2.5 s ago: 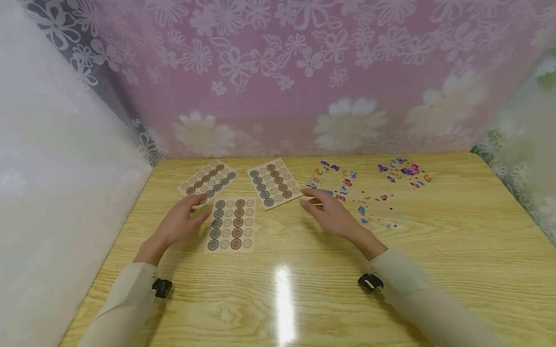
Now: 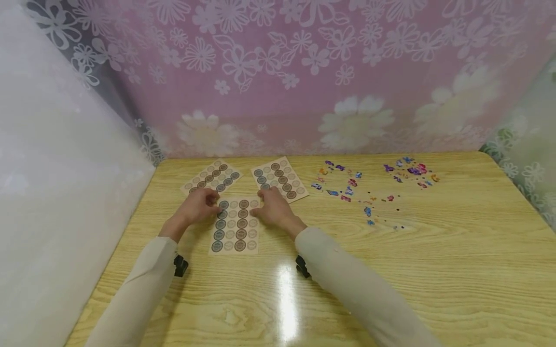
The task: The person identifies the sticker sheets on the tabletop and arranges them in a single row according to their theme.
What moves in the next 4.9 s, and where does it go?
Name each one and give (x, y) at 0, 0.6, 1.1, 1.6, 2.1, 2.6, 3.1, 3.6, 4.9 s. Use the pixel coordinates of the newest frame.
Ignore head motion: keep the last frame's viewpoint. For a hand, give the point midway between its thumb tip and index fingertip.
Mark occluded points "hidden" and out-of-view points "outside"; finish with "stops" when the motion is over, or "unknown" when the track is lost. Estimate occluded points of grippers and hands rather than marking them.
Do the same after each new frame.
kraft sheet of round stickers: (236, 226) (236, 226) (235, 226) (235, 225) (236, 226) (237, 228) (231, 234) (215, 243) (182, 252)
left hand: (226, 203) (226, 203) (226, 203) (226, 203) (227, 202) (227, 201) (221, 204) (209, 211) (181, 219)
right hand: (261, 202) (260, 204) (260, 203) (260, 204) (261, 200) (259, 199) (256, 202) (243, 212) (215, 222)

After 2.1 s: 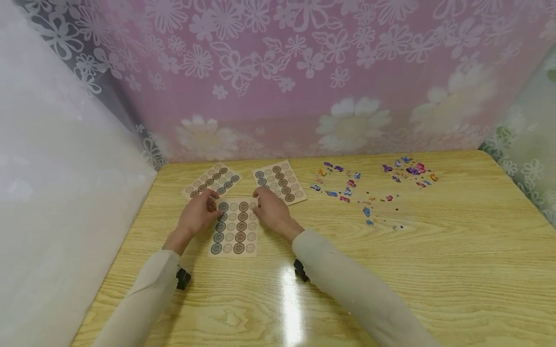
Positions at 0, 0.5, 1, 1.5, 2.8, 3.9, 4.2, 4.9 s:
kraft sheet of round stickers: (235, 227) (237, 230) (231, 236) (215, 245) (183, 254) stops
left hand: (226, 205) (226, 203) (221, 206) (209, 213) (182, 222) stops
right hand: (260, 202) (259, 201) (255, 204) (242, 214) (215, 224) (217, 227) (218, 228) (214, 224)

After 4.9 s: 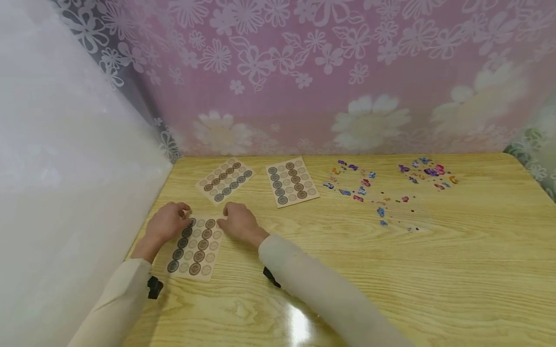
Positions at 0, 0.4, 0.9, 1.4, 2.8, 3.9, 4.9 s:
left hand: (197, 214) (195, 208) (210, 195) (240, 186) (273, 172) (275, 176) (275, 170)
right hand: (227, 218) (229, 216) (258, 200) (293, 184) (312, 164) (305, 161) (304, 162)

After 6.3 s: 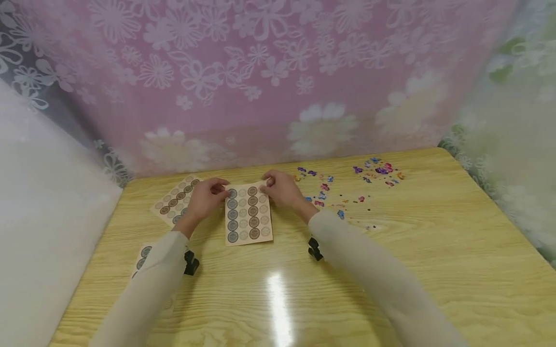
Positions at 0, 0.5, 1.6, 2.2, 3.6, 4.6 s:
kraft sheet of round stickers: (248, 213) (229, 246) (212, 270) (209, 271) stops
left hand: (236, 188) (219, 217) (205, 236) (203, 239) (201, 242) (196, 230)
right hand: (266, 184) (253, 212) (239, 235) (237, 237) (237, 239) (237, 233)

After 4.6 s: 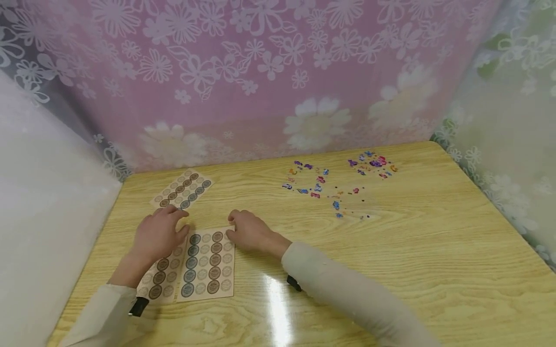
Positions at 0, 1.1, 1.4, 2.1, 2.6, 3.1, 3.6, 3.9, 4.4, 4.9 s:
kraft sheet of round stickers: (182, 192) (182, 192) (182, 192) (182, 192) (182, 192) (191, 190) (196, 194) stops
left hand: (196, 222) (181, 193) (179, 188) (183, 180) (190, 175) (193, 173) (198, 178) stops
right hand: (235, 225) (232, 194) (231, 191) (223, 187) (217, 180) (219, 178) (224, 179) stops

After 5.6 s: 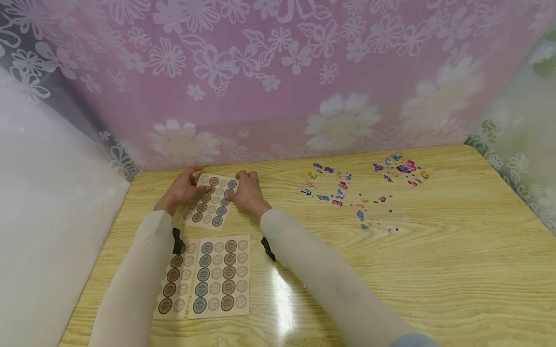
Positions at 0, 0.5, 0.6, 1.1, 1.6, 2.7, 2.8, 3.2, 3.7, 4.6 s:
kraft sheet of round stickers: (211, 201) (211, 201) (211, 201) (210, 200) (216, 191) (256, 224) (261, 229) (273, 250) (279, 266) (279, 268)
left hand: (213, 178) (213, 177) (214, 177) (211, 172) (209, 160) (242, 189) (246, 194) (257, 217) (263, 232) (265, 236)
right hand: (238, 185) (237, 185) (237, 184) (239, 181) (244, 168) (283, 187) (287, 193) (299, 214) (302, 231) (303, 235)

